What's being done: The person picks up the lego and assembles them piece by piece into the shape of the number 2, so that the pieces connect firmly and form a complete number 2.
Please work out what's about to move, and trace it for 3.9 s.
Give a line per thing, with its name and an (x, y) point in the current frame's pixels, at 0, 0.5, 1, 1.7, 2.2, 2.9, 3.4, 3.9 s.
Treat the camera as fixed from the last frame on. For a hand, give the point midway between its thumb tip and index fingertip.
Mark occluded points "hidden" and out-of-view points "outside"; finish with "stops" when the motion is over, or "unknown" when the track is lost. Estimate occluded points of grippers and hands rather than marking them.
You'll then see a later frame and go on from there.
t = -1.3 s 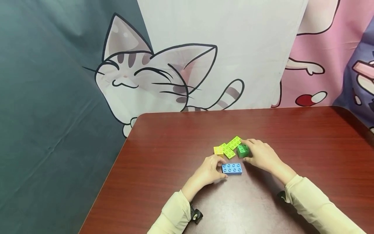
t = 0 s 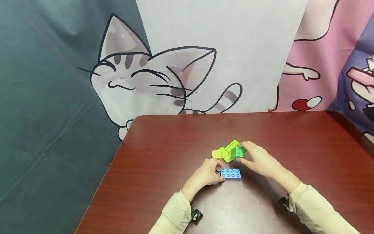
dark green square brick: (238, 153) (232, 159) (229, 165) (227, 169) stops
right hand: (238, 153) (231, 161) (228, 167) (226, 171) stops

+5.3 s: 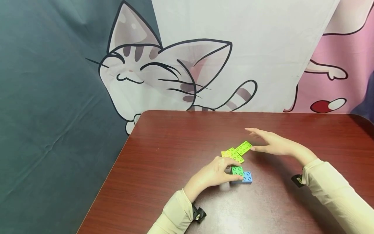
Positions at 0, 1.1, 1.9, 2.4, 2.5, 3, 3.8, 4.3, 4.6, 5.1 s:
lime green flat brick: (243, 148) (244, 148) (250, 154) (254, 160) (254, 162) (251, 170) (243, 173) stops
right hand: (248, 139) (244, 149) (252, 156) (255, 164) (255, 166) (252, 174) (244, 176) stops

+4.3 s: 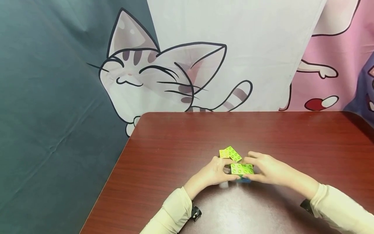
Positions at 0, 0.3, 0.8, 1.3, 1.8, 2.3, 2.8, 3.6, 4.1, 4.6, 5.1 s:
yellow square brick: (224, 153) (224, 153) (224, 153) (224, 153) (224, 153) (224, 153) (224, 153) (227, 152) (235, 152) (250, 156) (254, 165)
right hand: (242, 172) (243, 173) (243, 172) (243, 172) (242, 166) (230, 152) (222, 154) (225, 156) (234, 155) (249, 159) (253, 168)

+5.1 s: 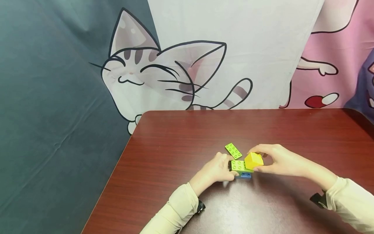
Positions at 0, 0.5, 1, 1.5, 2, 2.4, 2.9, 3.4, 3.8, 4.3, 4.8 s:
right hand: (252, 164) (252, 165) (248, 166) (248, 165) (247, 164) (247, 166) (246, 166) (247, 166) (253, 165) (249, 151) (237, 152)

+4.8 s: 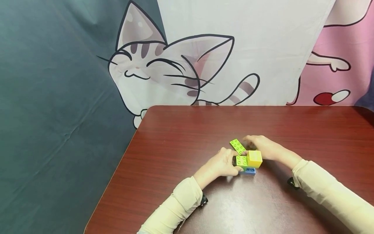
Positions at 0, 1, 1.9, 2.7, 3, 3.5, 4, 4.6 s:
lime green flat brick: (238, 146) (237, 144) (245, 137) (252, 141) (251, 147) (251, 152) stops
right hand: (242, 148) (240, 148) (248, 140) (255, 146) (252, 151) (254, 154) stops

